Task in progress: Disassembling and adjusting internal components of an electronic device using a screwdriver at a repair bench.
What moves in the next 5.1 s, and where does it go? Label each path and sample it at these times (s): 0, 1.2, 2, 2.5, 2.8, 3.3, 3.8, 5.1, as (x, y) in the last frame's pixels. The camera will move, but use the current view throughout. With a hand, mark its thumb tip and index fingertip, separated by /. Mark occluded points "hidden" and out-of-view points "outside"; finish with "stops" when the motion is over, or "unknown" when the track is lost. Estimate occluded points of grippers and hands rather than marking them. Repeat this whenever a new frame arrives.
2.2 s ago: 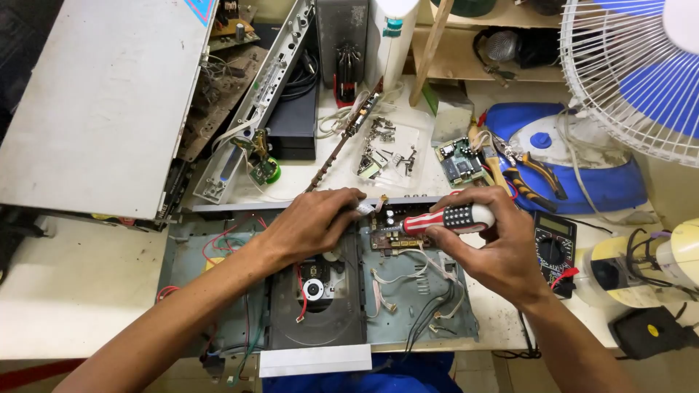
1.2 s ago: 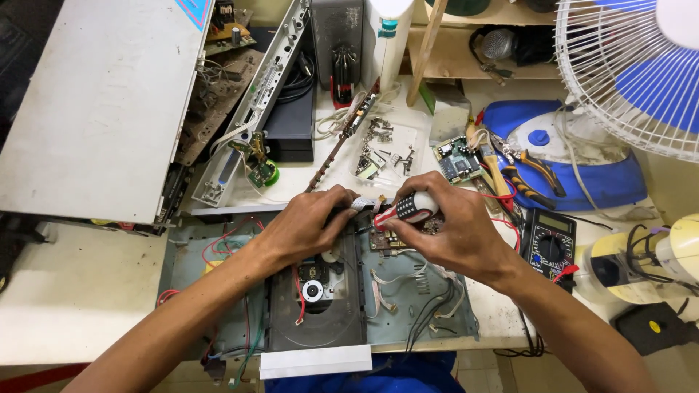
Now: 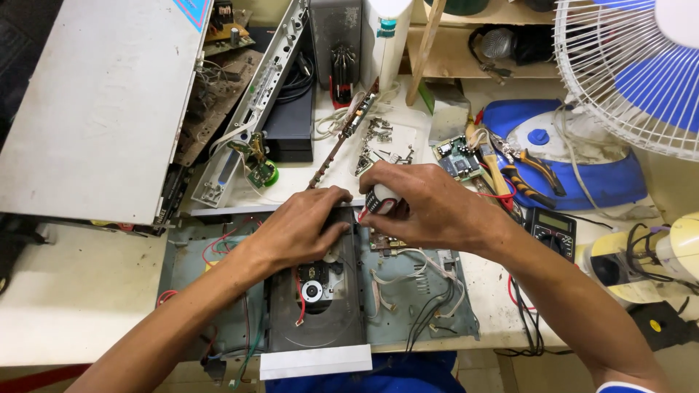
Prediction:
stars-and-stripes screwdriver: (374, 204) (441, 146) (438, 115) (410, 116) (409, 116) (424, 116) (445, 125) (454, 136)
small metal screw: hidden hidden hidden hidden hidden hidden (376, 128) (385, 140)
left hand: (344, 225)/(350, 200) (366, 181)/(373, 176) (363, 170)/(362, 170) (364, 171)/(364, 169) (358, 169)/(363, 165) (362, 159)/(364, 142) (377, 136)/(380, 129) (380, 151)/(384, 147)
right hand: (367, 222)/(359, 193) (456, 141)/(476, 117) (446, 114)/(472, 95) (412, 112)/(435, 94) (411, 113)/(432, 96) (432, 109)/(453, 96) (459, 121)/(481, 109) (466, 136)/(494, 123)

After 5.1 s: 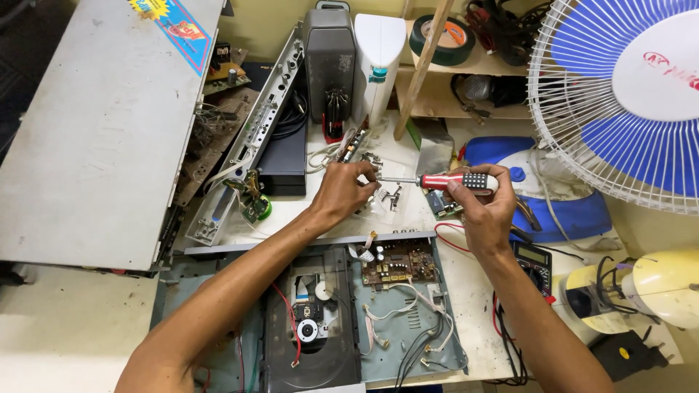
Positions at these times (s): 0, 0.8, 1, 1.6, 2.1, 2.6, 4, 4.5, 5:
stars-and-stripes screwdriver: (441, 181) (434, 190) (434, 190) (426, 224) (421, 276) (414, 330) (369, 356) (368, 359) (373, 352)
small metal screw: (376, 178) (370, 186) (370, 187) (360, 229) (361, 280) (362, 350) hidden hidden hidden
left hand: (372, 188)/(375, 184) (368, 191)/(374, 192) (366, 191)/(373, 192) (359, 231)/(358, 227) (362, 294)/(362, 288) (338, 345)/(344, 333) (335, 371)/(338, 358) (333, 365)/(343, 341) (341, 359)/(362, 321)
right hand: (452, 182)/(477, 171) (440, 198)/(464, 181) (444, 196)/(469, 179) (433, 229)/(456, 203) (437, 283)/(450, 244) (424, 343)/(427, 304) (363, 373)/(382, 349) (357, 381)/(368, 352) (349, 380)/(359, 356)

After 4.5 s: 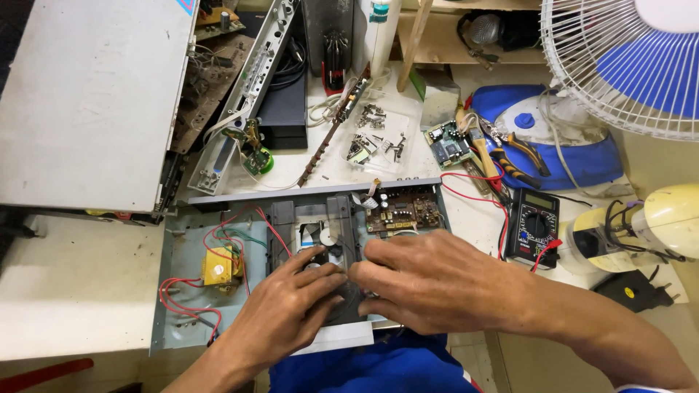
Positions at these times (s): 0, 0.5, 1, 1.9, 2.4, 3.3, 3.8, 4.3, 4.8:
left hand: (337, 298)/(346, 277) (345, 292)/(365, 257) (294, 254)/(282, 220) (281, 254)/(282, 231) stops
right hand: (360, 307)/(371, 278) (352, 302)/(361, 280) (363, 307)/(381, 276) (375, 303)/(372, 276) (389, 303)/(386, 297) (359, 307)/(373, 293) (348, 318)/(371, 279) (374, 326)/(358, 287) (360, 307)/(379, 298)

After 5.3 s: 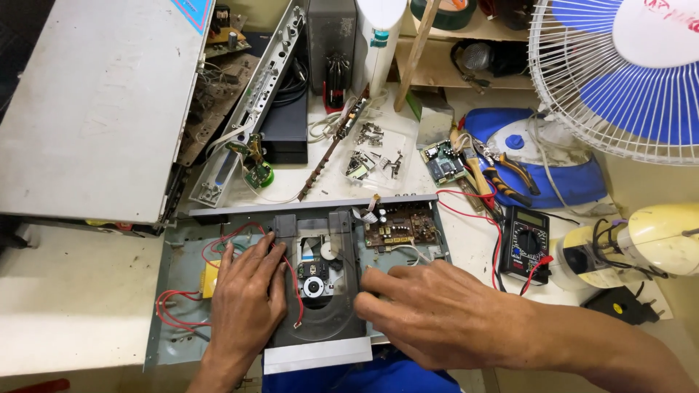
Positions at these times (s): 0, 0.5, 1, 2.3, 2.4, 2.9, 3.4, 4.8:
stars-and-stripes screwdriver: hidden hidden (444, 191) (402, 107) (404, 108) (439, 136) (440, 175) (419, 234)
open DVD player chassis: (313, 279) (313, 279) (313, 279) (314, 277) (314, 277) (340, 274) (334, 276) (334, 276)
small metal screw: hidden hidden hidden hidden hidden (367, 150) (368, 191) (317, 219)
left hand: (278, 270)/(283, 246) (279, 269)/(283, 244) (272, 274)/(274, 245) (180, 283)/(185, 264) (180, 283)/(183, 266) (212, 283)/(214, 262) (313, 255)/(312, 218) (316, 223)/(323, 218)
right hand: (385, 319)/(383, 313) (364, 325)/(379, 310) (458, 190)/(468, 170) (403, 96)/(416, 84) (412, 96)/(426, 86) (462, 121)/(469, 115) (467, 166)/(468, 152) (449, 258)/(475, 232)

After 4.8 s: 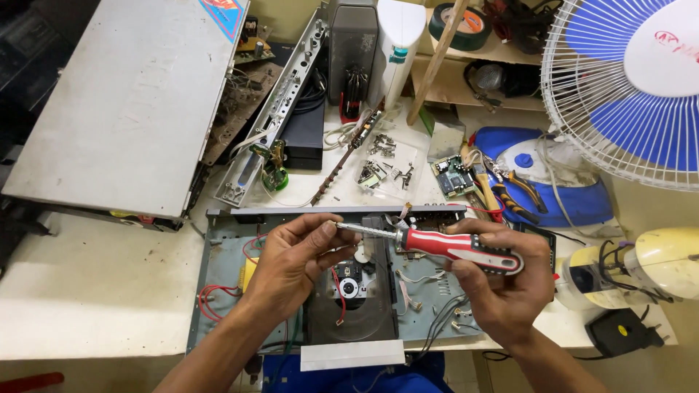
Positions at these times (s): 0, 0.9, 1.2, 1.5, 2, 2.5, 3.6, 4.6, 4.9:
stars-and-stripes screwdriver: (435, 243) (413, 229) (413, 237) (414, 239) (408, 260) (395, 275) (381, 289) (358, 302) (351, 305)
open DVD player chassis: (346, 281) (346, 281) (346, 281) (346, 281) (345, 279) (351, 282) (374, 283) stops
small metal screw: (336, 224) (318, 222) (314, 223) (314, 228) (310, 267) (307, 297) (338, 308) hidden hidden
left hand: (333, 228)/(339, 224) (315, 230)/(322, 217) (315, 232)/(322, 220) (315, 240)/(323, 222) (213, 280)/(195, 243) (221, 276)/(211, 248) (300, 300)/(298, 254) (324, 313)/(343, 295) (323, 319)/(342, 304)
right hand: (463, 268)/(490, 244) (441, 244)/(461, 221) (434, 261)/(451, 235) (437, 263)/(459, 236) (431, 280)/(449, 246) (417, 289)/(426, 256) (388, 304)/(378, 279) (382, 310)/(361, 307) (354, 317)/(363, 295)

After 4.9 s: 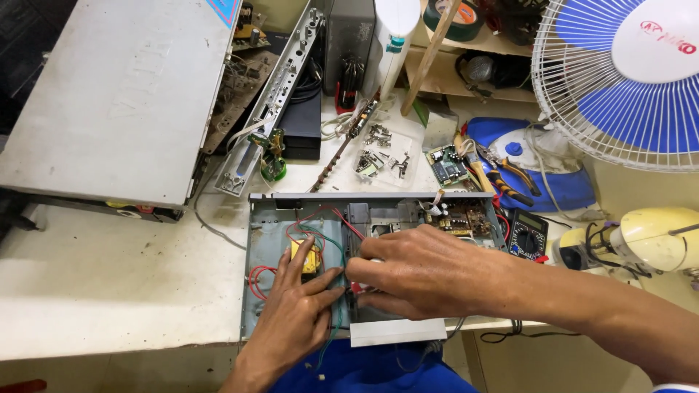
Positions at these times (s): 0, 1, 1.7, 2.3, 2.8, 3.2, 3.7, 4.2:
left hand: (327, 305)/(345, 289) (328, 280)/(347, 252) (328, 277)/(347, 253) (325, 281)/(347, 258) (326, 278)/(347, 252) (325, 280)/(347, 254) (324, 281)/(348, 255) (326, 279)/(338, 269)
right hand: (362, 299)/(370, 276) (355, 300)/(372, 277) (360, 293)/(367, 279) (365, 298)/(365, 283) (354, 299)/(360, 276) (348, 300)/(361, 275) (346, 303)/(353, 266) (376, 295)/(362, 289)

